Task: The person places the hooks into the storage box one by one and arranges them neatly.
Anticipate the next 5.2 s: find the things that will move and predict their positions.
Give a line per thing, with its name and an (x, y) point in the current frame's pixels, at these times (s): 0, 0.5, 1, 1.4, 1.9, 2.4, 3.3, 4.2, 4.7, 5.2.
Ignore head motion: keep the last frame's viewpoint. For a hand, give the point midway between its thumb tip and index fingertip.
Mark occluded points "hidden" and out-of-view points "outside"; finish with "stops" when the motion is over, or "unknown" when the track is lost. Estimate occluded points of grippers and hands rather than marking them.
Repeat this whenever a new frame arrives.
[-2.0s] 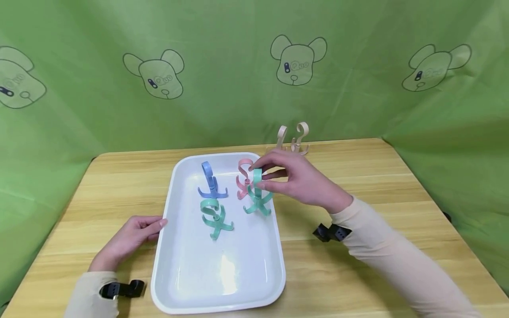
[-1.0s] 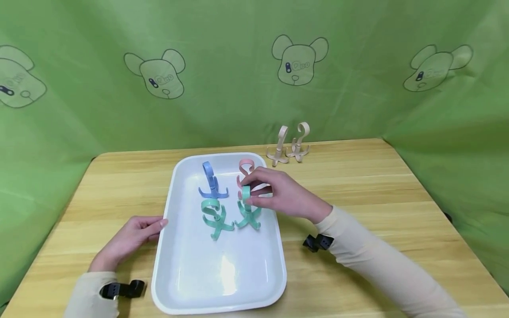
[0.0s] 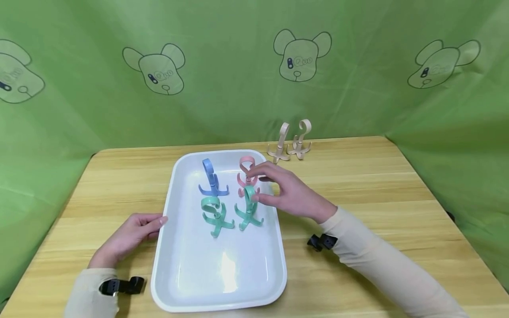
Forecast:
beige plastic hook: (301, 140) (301, 140) (301, 140) (301, 140) (301, 140) (302, 140) (306, 138) (314, 141) (313, 152) (310, 163)
right hand: (261, 187) (276, 171) (303, 142) (325, 122) (324, 120) (319, 124) (325, 123) (332, 125) (331, 134) (326, 146)

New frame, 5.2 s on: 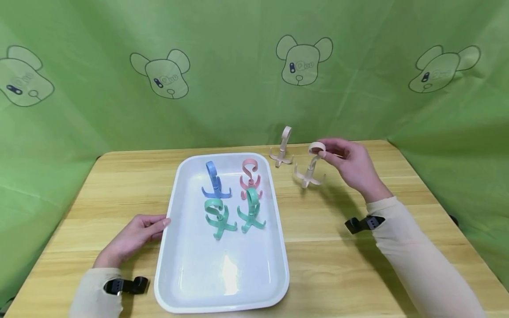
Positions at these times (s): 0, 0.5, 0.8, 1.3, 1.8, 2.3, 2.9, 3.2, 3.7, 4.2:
beige plastic hook: (312, 165) (310, 176) (308, 182) (306, 191) (297, 208) (279, 227) (247, 242) (232, 249) (224, 257) (222, 263)
right hand: (328, 148) (327, 159) (324, 166) (321, 175) (313, 191) (294, 212) (257, 227) (243, 233) (234, 242) (231, 248)

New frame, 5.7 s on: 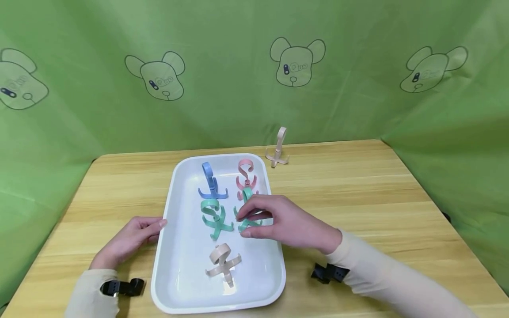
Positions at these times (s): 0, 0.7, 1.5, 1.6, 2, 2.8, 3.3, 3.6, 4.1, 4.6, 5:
right hand: (252, 226) (272, 192) (291, 162) (292, 159) (293, 155) (298, 144) (298, 138) (295, 135) stops

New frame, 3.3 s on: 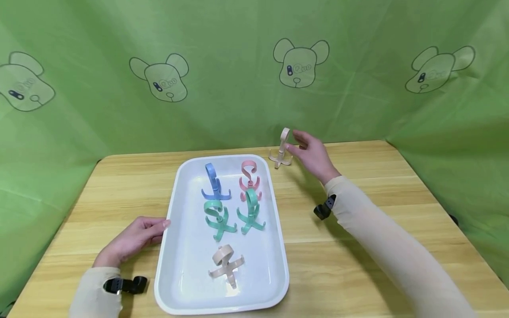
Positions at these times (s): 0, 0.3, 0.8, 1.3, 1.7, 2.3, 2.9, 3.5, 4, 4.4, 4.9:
beige plastic hook: (282, 148) (282, 148) (281, 148) (281, 149) (282, 149) (290, 152) (295, 159) (299, 163) (300, 166) (301, 169) (299, 178)
right hand: (301, 139) (299, 136) (298, 133) (296, 134) (297, 135) (302, 138) (308, 142) (312, 146) (315, 149) (315, 152) (312, 159)

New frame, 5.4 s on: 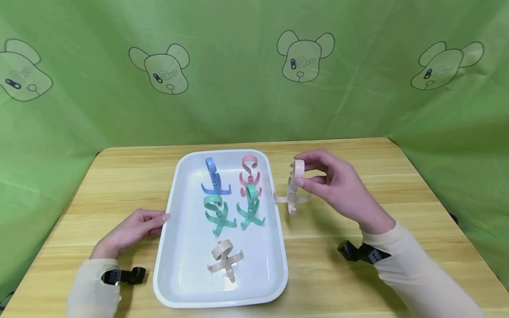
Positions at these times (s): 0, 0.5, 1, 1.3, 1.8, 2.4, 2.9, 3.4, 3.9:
beige plastic hook: (293, 187) (281, 200) (268, 212) (262, 219) (259, 229) (258, 238) stops
right hand: (308, 170) (296, 183) (280, 196) (272, 205) (266, 217) (265, 228) (265, 230) (265, 231) (268, 226)

